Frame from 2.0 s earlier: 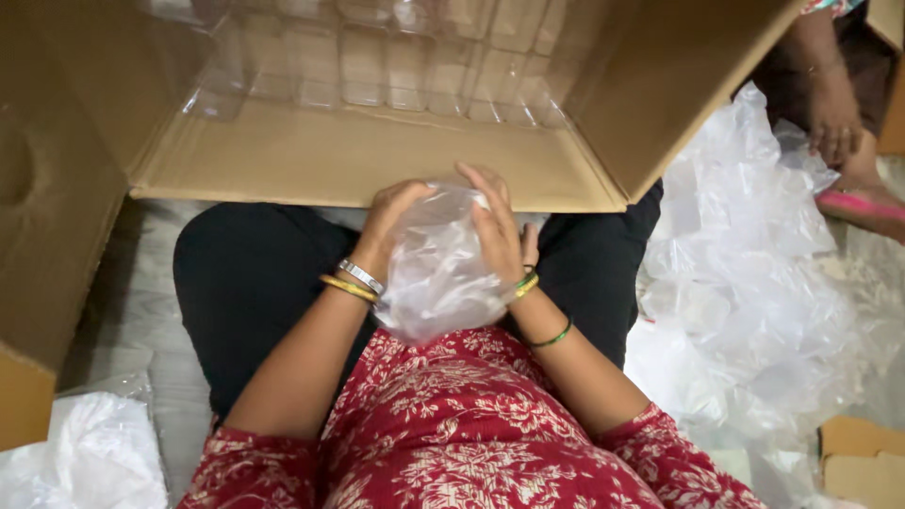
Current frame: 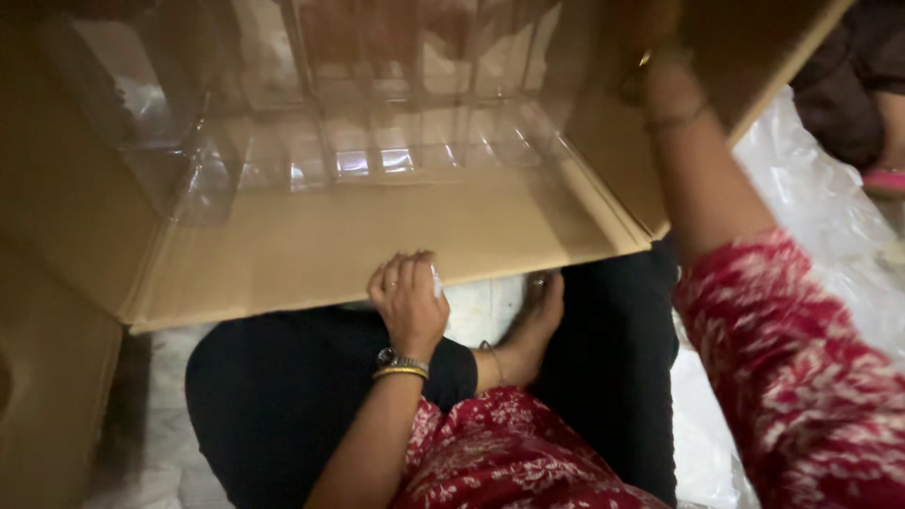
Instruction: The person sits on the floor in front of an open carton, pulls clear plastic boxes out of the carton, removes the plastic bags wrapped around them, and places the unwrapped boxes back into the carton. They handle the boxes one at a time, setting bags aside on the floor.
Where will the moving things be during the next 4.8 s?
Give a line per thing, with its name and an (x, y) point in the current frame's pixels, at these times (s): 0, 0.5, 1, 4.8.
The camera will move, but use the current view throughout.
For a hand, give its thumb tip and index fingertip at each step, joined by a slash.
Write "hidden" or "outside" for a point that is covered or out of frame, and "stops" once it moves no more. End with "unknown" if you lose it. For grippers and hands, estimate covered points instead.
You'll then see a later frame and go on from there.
bunch of thin plastic bags: (437, 283) (439, 286) (439, 280) (369, 301)
left hand: (434, 280)/(430, 255) (439, 286)/(432, 257) (443, 280)/(432, 252) (298, 212)/(289, 203)

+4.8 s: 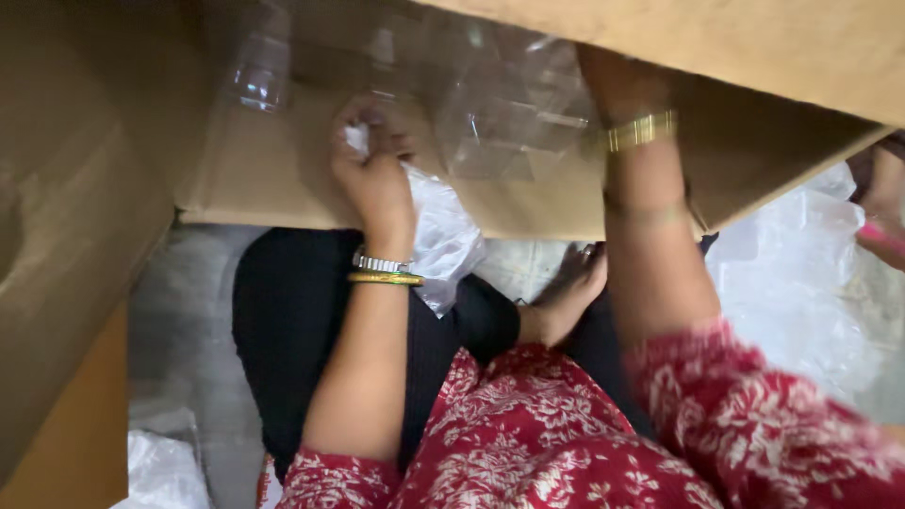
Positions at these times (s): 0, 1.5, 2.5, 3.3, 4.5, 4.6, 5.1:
bunch of thin plastic bags: (431, 233) (478, 392) (584, 422) (553, 434) (594, 441) (592, 439) (580, 435)
clear plastic box with lid: hidden (600, 370) (623, 351) (620, 358) (647, 399) (645, 400) (633, 378)
left hand: (378, 118)/(366, 103) (598, 411)/(594, 327) (618, 389)/(603, 317) (623, 366)/(597, 316) (619, 379)/(609, 352) (619, 377)/(609, 353) (602, 340)/(602, 334)

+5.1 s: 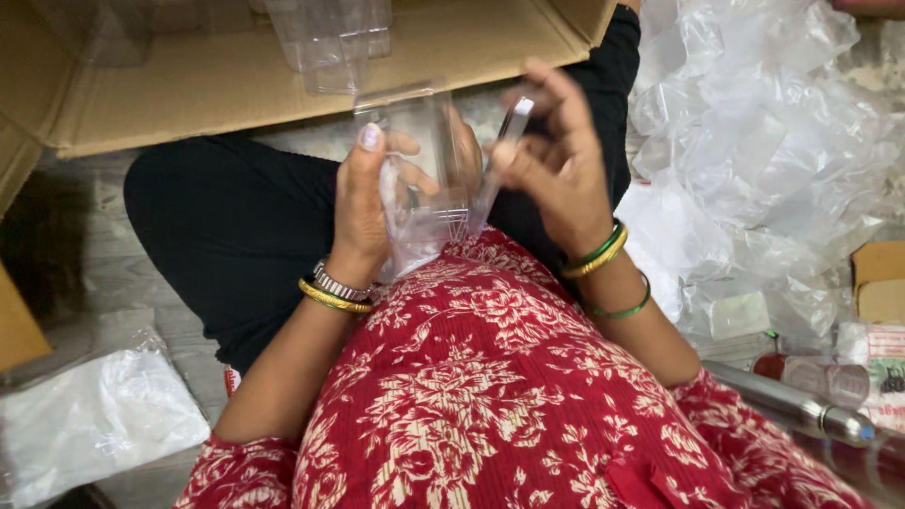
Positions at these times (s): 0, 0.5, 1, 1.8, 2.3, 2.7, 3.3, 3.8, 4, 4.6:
bunch of thin plastic bags: (410, 243) (408, 252) (407, 246) (401, 255) (404, 255) (408, 246) (392, 215) (381, 204) (389, 199) (376, 193)
clear plastic box with lid: (421, 167) (428, 171) (431, 171) (436, 165) (432, 174) (431, 177) (460, 122) (411, 107) (393, 80) (393, 80)
left hand: (368, 134)/(411, 147) (387, 142)/(415, 153) (395, 141)/(417, 153) (385, 135)/(412, 148) (383, 137)/(416, 154) (390, 144)/(422, 163) (391, 168)/(376, 130) (390, 153)/(375, 126) (376, 129)/(384, 119) (368, 141)/(346, 117)
right hand: (498, 165)/(526, 75) (467, 169)/(485, 82) (462, 181)/(478, 85) (466, 192)/(490, 81) (455, 206)/(474, 92) (455, 203)/(463, 93) (448, 115)/(498, 59) (414, 83)/(431, 54) (407, 159)/(419, 147) (420, 142)/(416, 136)

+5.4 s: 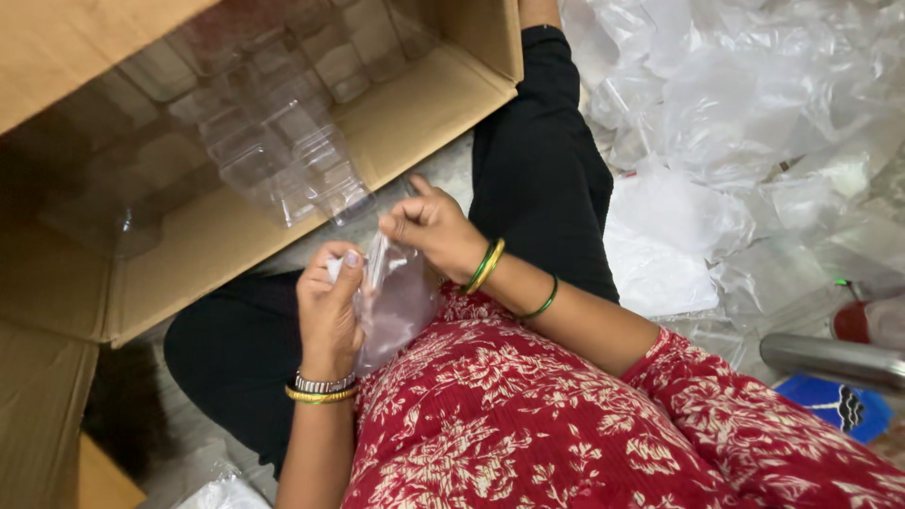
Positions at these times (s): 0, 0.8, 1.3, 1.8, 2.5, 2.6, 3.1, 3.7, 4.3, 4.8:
bunch of thin plastic bags: (389, 297) (346, 250) (364, 278) (376, 287) (376, 301) (370, 296) (362, 303) (409, 256) (408, 266) (394, 270)
clear plastic box with lid: (339, 187) (305, 155) (322, 198) (366, 245) (379, 259) (379, 261) (385, 269) (751, 86) hidden hidden
thin clear plastic bag: hidden (336, 196) (356, 226) (372, 251) (394, 278) (392, 280) (385, 305) (751, 86) hidden hidden
left hand: (349, 253)/(355, 257) (281, 182)/(287, 195) (314, 204)/(323, 204) (330, 219)/(342, 223) (329, 236)/(342, 246) (328, 236)/(338, 250) (343, 242)/(347, 246) (367, 236)/(357, 214) (390, 231)/(385, 218) (369, 228)/(360, 220)
right hand: (383, 221)/(397, 238) (335, 139)/(326, 119) (374, 195)/(362, 168) (388, 218)/(370, 198) (394, 222)/(413, 178) (391, 222)/(410, 179) (396, 212)/(391, 200) (797, 127)/(794, 121) (426, 220)/(415, 205) (389, 221)/(391, 209)

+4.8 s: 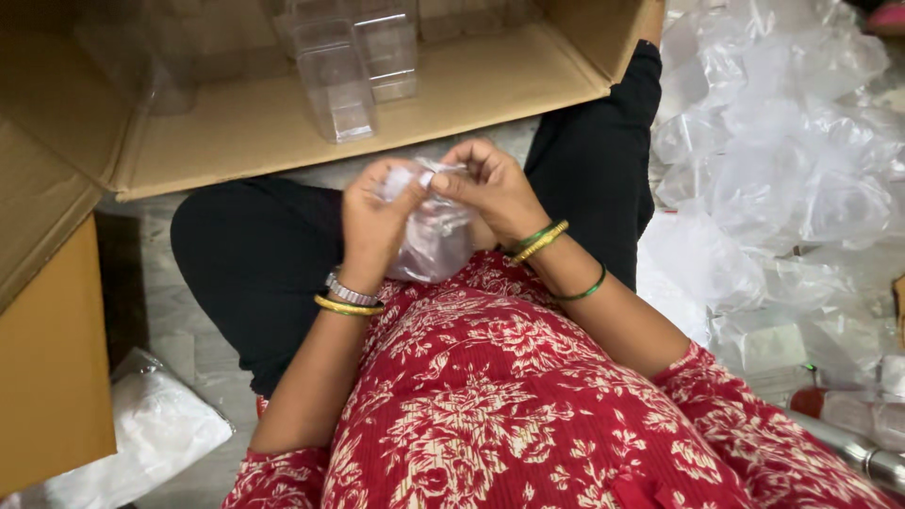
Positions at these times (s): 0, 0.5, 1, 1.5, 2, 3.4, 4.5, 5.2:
bunch of thin plastic bags: (428, 226) (393, 235) (338, 272) (360, 193) (374, 254) (396, 265) (391, 271) (369, 274)
clear plastic box: (339, 96) (339, 96) (339, 96) (343, 59) (388, 130) (458, 188) (496, 176) (486, 184)
thin clear plastic bag: hidden (426, 184) (390, 169) (360, 97) (394, 146) (447, 187) (483, 177) (470, 187)
left hand: (419, 179)/(413, 168) (387, 163)/(387, 163) (321, 146)/(348, 164) (311, 74)/(305, 76) (344, 114)/(355, 112) (426, 157)/(429, 150) (437, 166)/(435, 172) (411, 164)/(426, 166)
right hand: (443, 179)/(447, 168) (442, 143)/(433, 157) (418, 107)/(412, 121) (378, 52)/(365, 13) (415, 93)/(401, 71) (513, 162)/(507, 158) (539, 149)/(536, 152) (527, 150)/(525, 152)

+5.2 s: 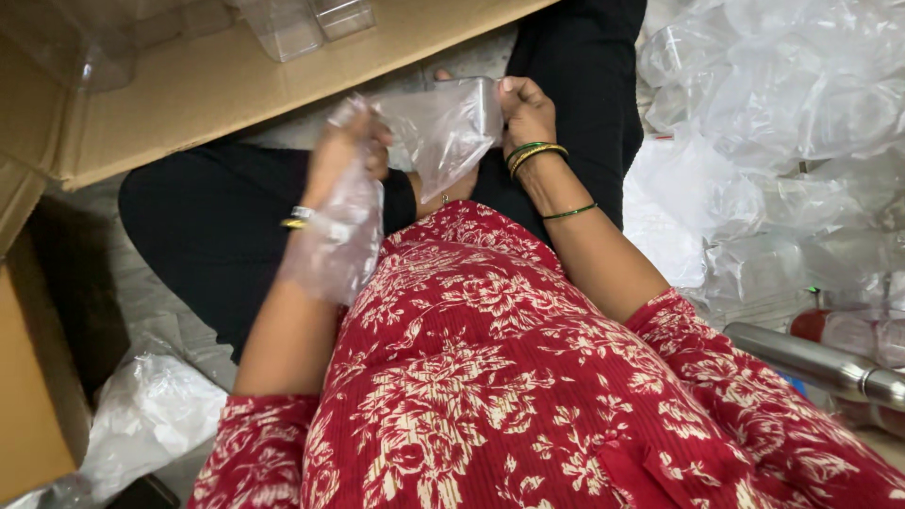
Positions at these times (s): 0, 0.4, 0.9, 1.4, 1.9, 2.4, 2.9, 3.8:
bunch of thin plastic bags: (339, 233) (405, 233) (390, 225) (373, 226) (367, 221) (376, 236) (404, 213) (376, 178)
clear plastic box: (460, 124) (465, 129) (457, 136) (518, 118) (711, 107) hidden hidden hidden
thin clear plastic bag: (441, 130) (455, 138) (451, 142) (502, 132) (711, 107) hidden hidden hidden
left hand: (367, 109)/(384, 110) (439, 142)/(435, 125) (435, 129)/(442, 130) (415, 145)/(403, 139) (402, 139)/(401, 126) (402, 148)/(407, 149) (429, 142)/(422, 130) (373, 105)/(369, 109)
right hand: (499, 81)/(497, 84) (499, 75)/(495, 78) (477, 88)/(474, 93) (574, 71)/(575, 70) (763, 116)/(797, 124) (646, 104)/(720, 74) (470, 121)/(468, 101) (435, 95)/(429, 75)

